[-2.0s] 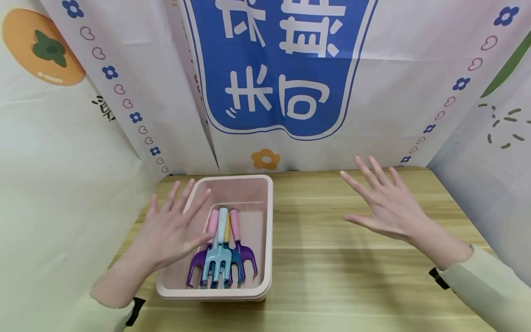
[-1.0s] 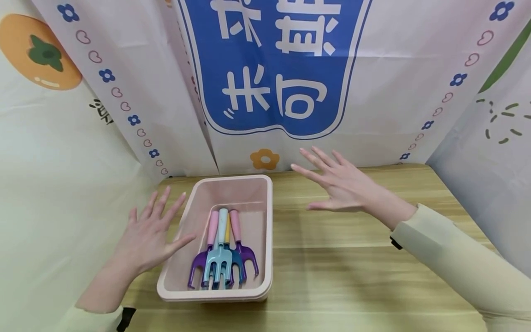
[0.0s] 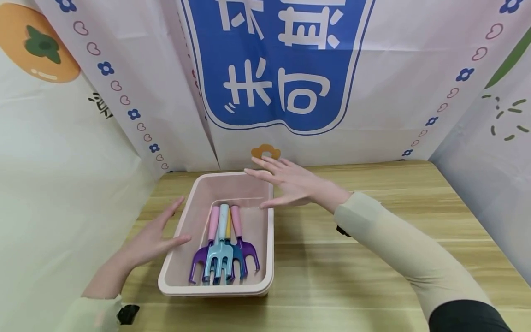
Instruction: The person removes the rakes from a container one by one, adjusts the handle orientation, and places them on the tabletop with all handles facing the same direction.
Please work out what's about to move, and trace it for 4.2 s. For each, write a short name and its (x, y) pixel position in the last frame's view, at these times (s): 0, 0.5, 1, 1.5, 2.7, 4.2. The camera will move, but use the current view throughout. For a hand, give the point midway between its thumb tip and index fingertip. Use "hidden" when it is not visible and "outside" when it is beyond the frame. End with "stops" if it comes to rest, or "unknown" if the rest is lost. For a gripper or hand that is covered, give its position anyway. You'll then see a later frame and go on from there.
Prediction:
light blue rake: (222, 243) (222, 243) (222, 243) (222, 243) (223, 243) (242, 247)

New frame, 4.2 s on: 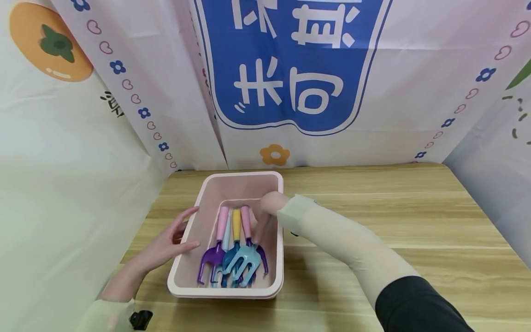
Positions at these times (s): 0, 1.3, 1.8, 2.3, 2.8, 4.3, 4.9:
light blue rake: (251, 248) (260, 224) (302, 192) (326, 181) (333, 182) (334, 198) (336, 201)
right hand: (255, 232) (260, 211) (294, 192) (311, 184) (320, 186) (318, 199) (319, 200)

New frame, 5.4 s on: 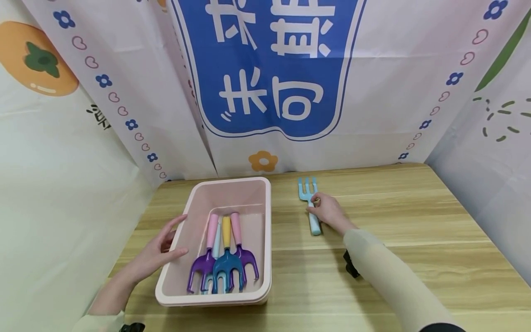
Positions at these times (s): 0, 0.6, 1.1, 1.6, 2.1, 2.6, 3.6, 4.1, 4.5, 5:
purple rake with pink handle: (239, 247) (239, 247) (239, 247) (239, 247) (239, 247) (239, 247) (239, 247) (241, 249) (243, 247) (254, 249)
right hand: (302, 205) (302, 202) (292, 192) (276, 186) (248, 191) (229, 204) (220, 232) (223, 239) (230, 239) (246, 239)

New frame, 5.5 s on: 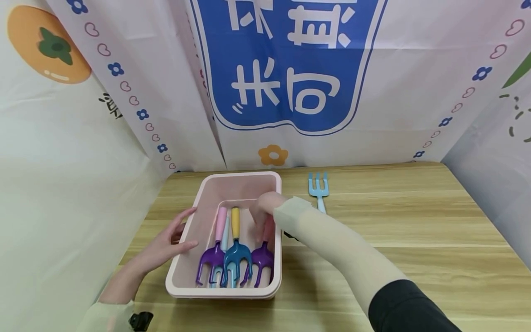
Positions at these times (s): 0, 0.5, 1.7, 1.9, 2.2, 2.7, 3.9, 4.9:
purple rake with pink handle: (265, 245) (265, 244) (260, 228) (264, 224) (272, 215) (292, 199) (345, 189) (356, 196)
right hand: (252, 236) (256, 233) (259, 218) (265, 214) (272, 210) (292, 199) (341, 192) (350, 201)

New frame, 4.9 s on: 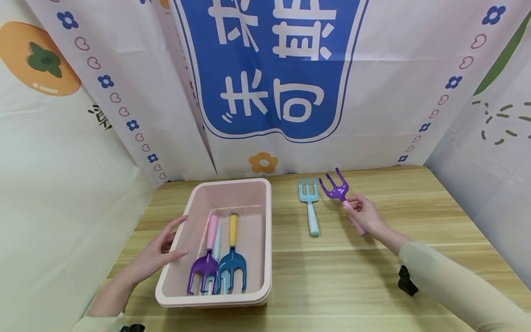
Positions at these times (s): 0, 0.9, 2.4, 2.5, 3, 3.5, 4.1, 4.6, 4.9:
right hand: (338, 204) (333, 203) (331, 198) (330, 196) (305, 189) (270, 187) (234, 205) (219, 226) (215, 232)

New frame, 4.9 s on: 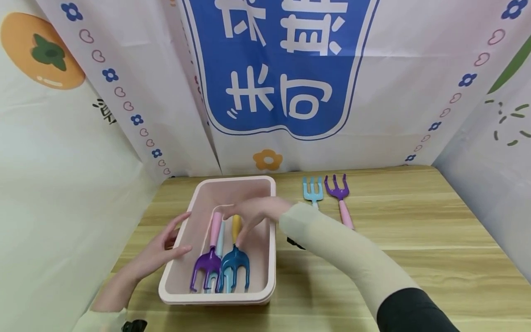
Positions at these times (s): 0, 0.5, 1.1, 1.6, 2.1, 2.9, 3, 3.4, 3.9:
teal rake with yellow handle: (236, 247) (236, 248) (251, 251) (259, 251) (260, 249) (249, 239) (249, 235) (255, 218) (281, 197)
right hand: (219, 230) (223, 242) (244, 246) (246, 244) (252, 238) (247, 229) (248, 225) (258, 210) (283, 196)

